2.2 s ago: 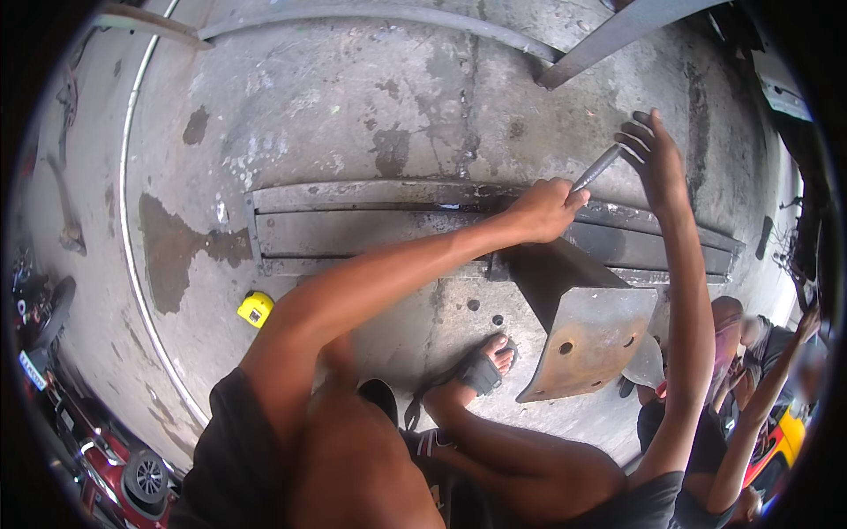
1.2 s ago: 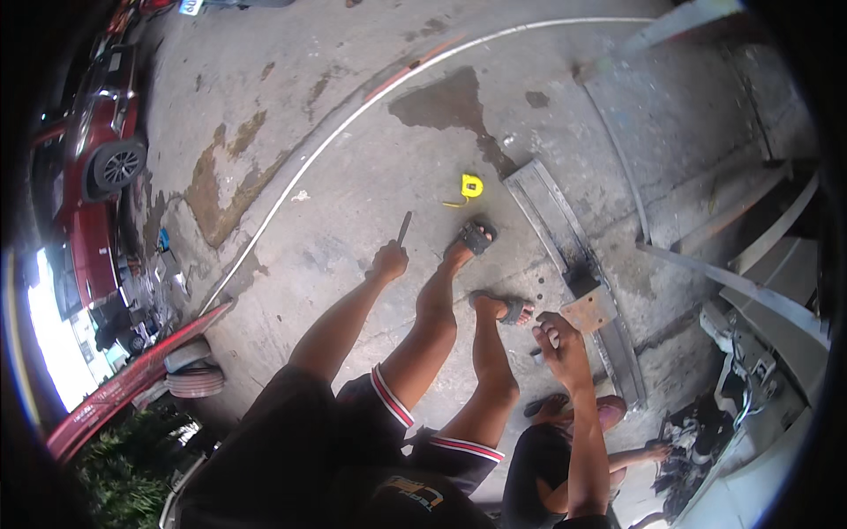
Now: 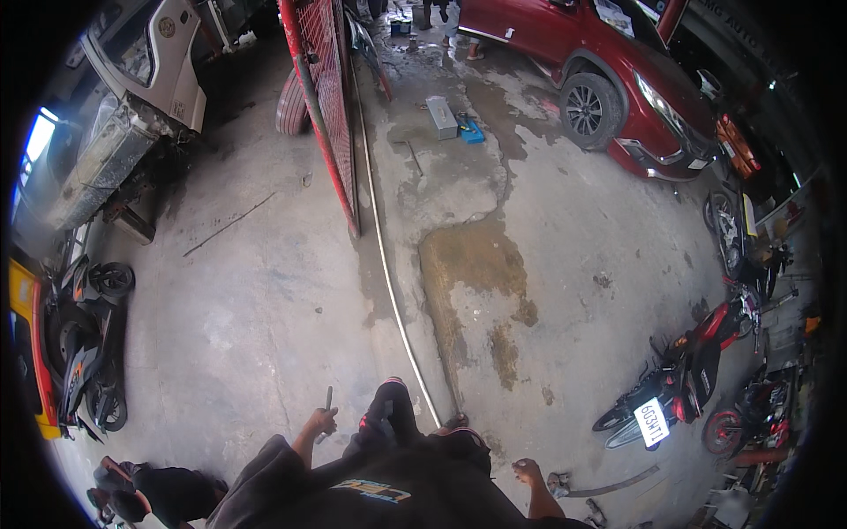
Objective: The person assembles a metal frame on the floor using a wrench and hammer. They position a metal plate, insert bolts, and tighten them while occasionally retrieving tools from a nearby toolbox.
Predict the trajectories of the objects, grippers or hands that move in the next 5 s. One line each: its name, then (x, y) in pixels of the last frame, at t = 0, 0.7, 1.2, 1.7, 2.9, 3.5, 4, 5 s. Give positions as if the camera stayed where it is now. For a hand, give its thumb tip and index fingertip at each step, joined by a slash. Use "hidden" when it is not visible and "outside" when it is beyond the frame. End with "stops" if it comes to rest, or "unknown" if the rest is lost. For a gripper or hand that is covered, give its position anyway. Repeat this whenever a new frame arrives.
silver ratchet wrench with socket: (330, 401) (354, 254) (444, 119) (436, 111) (429, 117) (413, 112) stops
hammer and hand riveter bunch: (467, 124) (467, 124) (467, 124) (467, 124) (467, 124) (461, 107) (443, 110) (443, 112)
blue metal socket set case: (472, 132) (472, 132) (472, 132) (472, 132) (472, 132) (472, 132) (472, 132) (465, 113)
left hand: (337, 407)/(333, 419) (359, 258)/(356, 270) (444, 117)/(446, 131) (436, 108)/(443, 115) (425, 113)/(430, 119) (410, 106)/(415, 112) stops
right hand: (510, 465)/(514, 466) (515, 262)/(515, 267) (504, 126)/(506, 129) (470, 105)/(472, 108) (469, 131)/(474, 131) (460, 113)/(464, 117) (442, 117)/(450, 117) (460, 126)/(467, 125)

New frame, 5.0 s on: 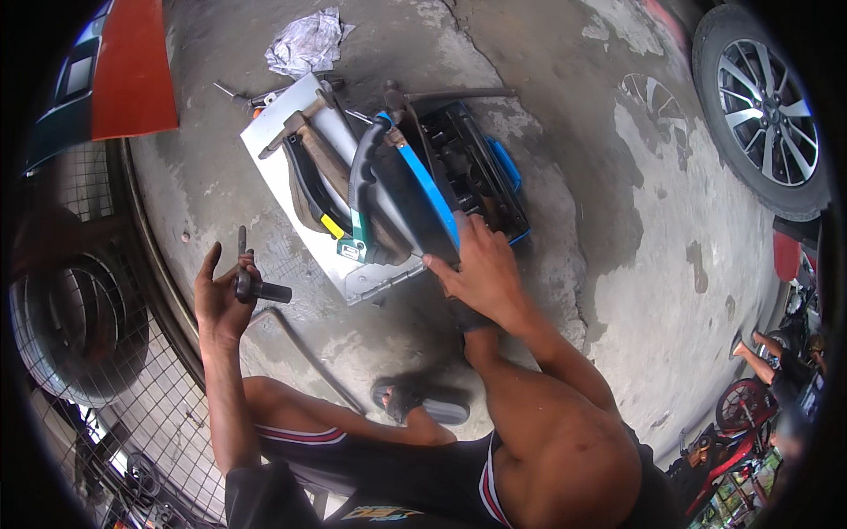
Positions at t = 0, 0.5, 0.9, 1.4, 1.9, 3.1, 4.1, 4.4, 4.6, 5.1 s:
silver ratchet wrench with socket: (244, 264) (253, 249) (255, 248) (260, 253) (241, 255) (248, 461) hidden hidden hidden outside
black breaker bar: hidden hidden hidden hidden hidden (590, 218) outside hidden hidden outside
left hand: (218, 243)/(250, 248) (228, 228)/(260, 234) (229, 228)/(261, 233) (231, 227)/(266, 237) (209, 242)/(254, 228) (218, 471)/(257, 424) unknown
right hand: (439, 250)/(466, 212) (427, 261)/(436, 224) (505, 185)/(508, 179) (508, 186)/(501, 154) (519, 191)/(519, 167) (600, 244)/(611, 230) unknown

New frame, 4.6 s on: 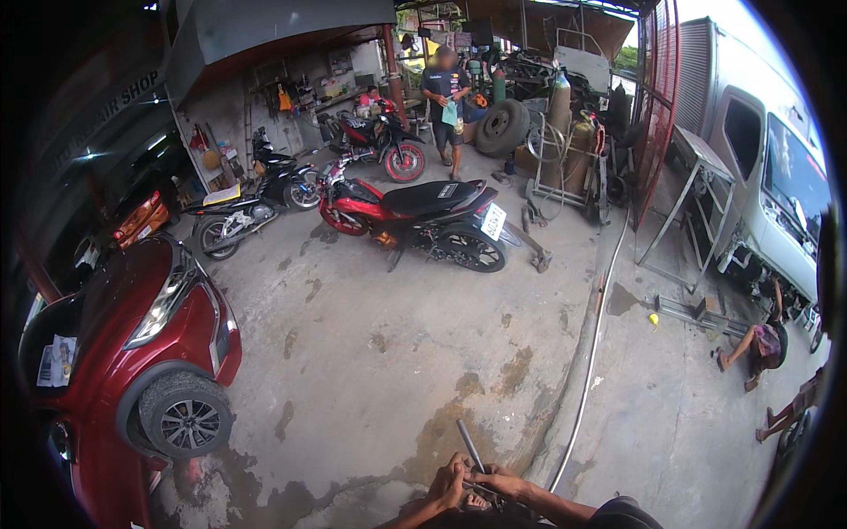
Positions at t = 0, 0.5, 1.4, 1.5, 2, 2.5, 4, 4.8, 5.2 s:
silver ratchet wrench with socket: (471, 450) (547, 421) (683, 326) (681, 330) (669, 404) (687, 386) (685, 323) stops
black breaker bar: (484, 492) (571, 436) (666, 337) (669, 339) (669, 288) (693, 288) (685, 310) (681, 313) (679, 315)
left hand: (460, 464)/(467, 460) (536, 430)/(542, 415) (664, 334)/(654, 341) (664, 324)/(654, 334) (668, 283)/(657, 289) (693, 284)/(686, 287) (688, 296)/(682, 314) (682, 303)/(676, 319) (682, 307)/(676, 323)
right hand: (465, 473)/(471, 485) (529, 427)/(523, 429) (679, 312)/(673, 314) (679, 316)/(671, 318) (674, 394)/(676, 400) (692, 374)/(693, 380) (690, 316)/(687, 313) stops

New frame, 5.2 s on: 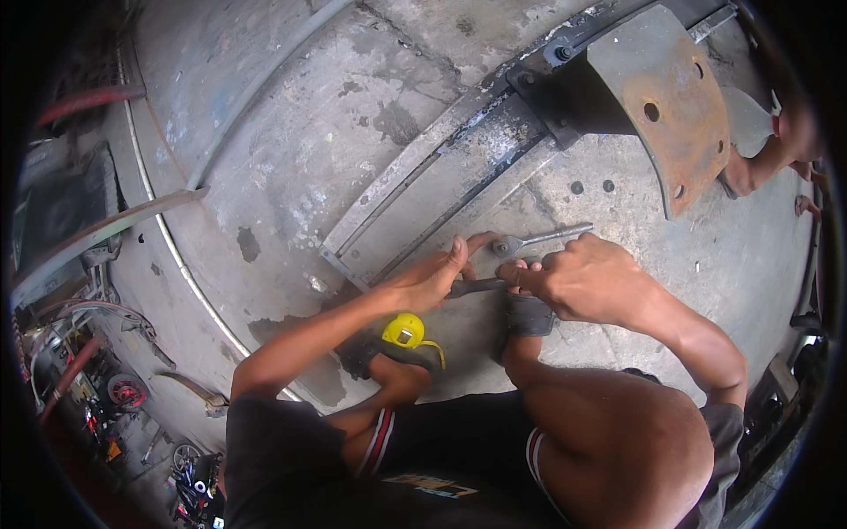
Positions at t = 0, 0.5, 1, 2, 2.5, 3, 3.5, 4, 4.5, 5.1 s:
black breaker bar: (479, 286) (515, 260) (532, 232) (509, 194) (511, 197) (514, 197) (511, 196) (513, 198) (494, 192) (548, 230)
left hand: (460, 238)/(492, 239) (507, 232)/(494, 206) (510, 198)/(479, 181) (506, 129)/(492, 125) (512, 134)/(501, 131) (515, 143)/(506, 137) (512, 142)/(503, 136) (516, 145)/(505, 136) (500, 129)/(495, 113) (340, 475)/(304, 436)
right hand: (552, 290)/(516, 268) (536, 275)/(525, 246) (539, 246)/(542, 231) (502, 229)/(505, 208) (502, 229)/(511, 211) (500, 231)/(510, 211) (496, 231)/(503, 214) (497, 233)/(507, 214) (482, 237)/(489, 203) (643, 499)/(630, 460)

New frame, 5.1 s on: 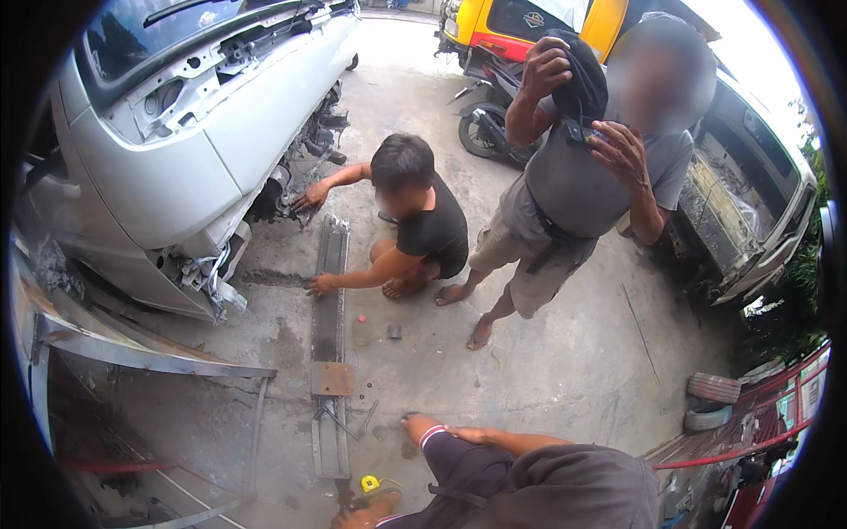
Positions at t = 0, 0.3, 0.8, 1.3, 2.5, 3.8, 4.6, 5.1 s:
left hand: (364, 512)/(341, 504) (417, 516)/(393, 515) (503, 438)/(487, 452) (559, 146)/(540, 149) (554, 147)/(536, 144) (509, 139)/(482, 150) (434, 472)/(416, 481) (452, 468)/(436, 476)
right hand: (442, 432)/(441, 431) (488, 402)/(475, 386) (541, 353)/(534, 362) (543, 365)/(535, 366) (537, 357)/(531, 358) (531, 365)/(525, 365) (474, 390)/(464, 397) (489, 384)/(481, 391)

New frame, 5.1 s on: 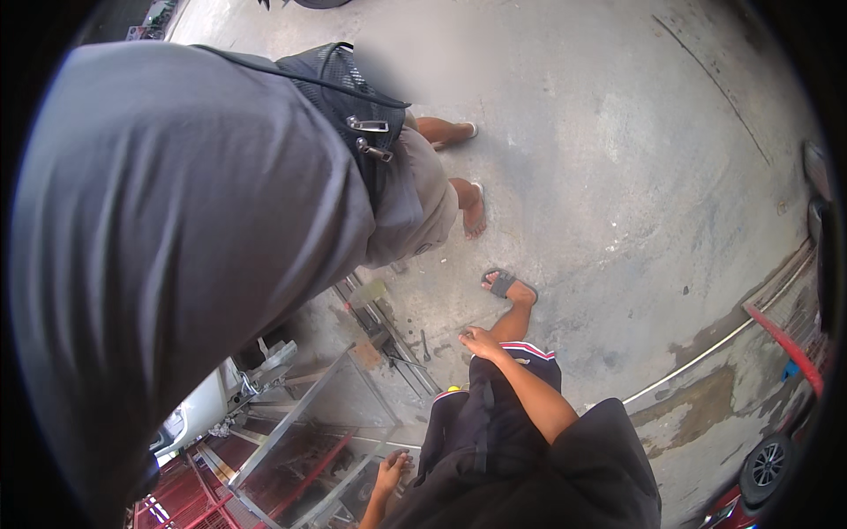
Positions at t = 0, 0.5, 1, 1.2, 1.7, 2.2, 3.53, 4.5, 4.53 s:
left hand: (403, 454)/(406, 452) (442, 440)/(442, 432) (464, 439)/(466, 433) (456, 442)/(458, 436) (425, 447)/(429, 438) (439, 468)/(442, 462) (406, 430)/(411, 427) (415, 377)/(418, 374) (414, 375)/(416, 372)
right hand: (457, 337)/(462, 335) (478, 327)/(479, 311) (519, 353)/(526, 341) (516, 346)/(525, 335) (428, 366)/(431, 353) (499, 388)/(507, 377) (412, 351)/(420, 339) (432, 331)/(432, 325) (431, 331)/(431, 327)

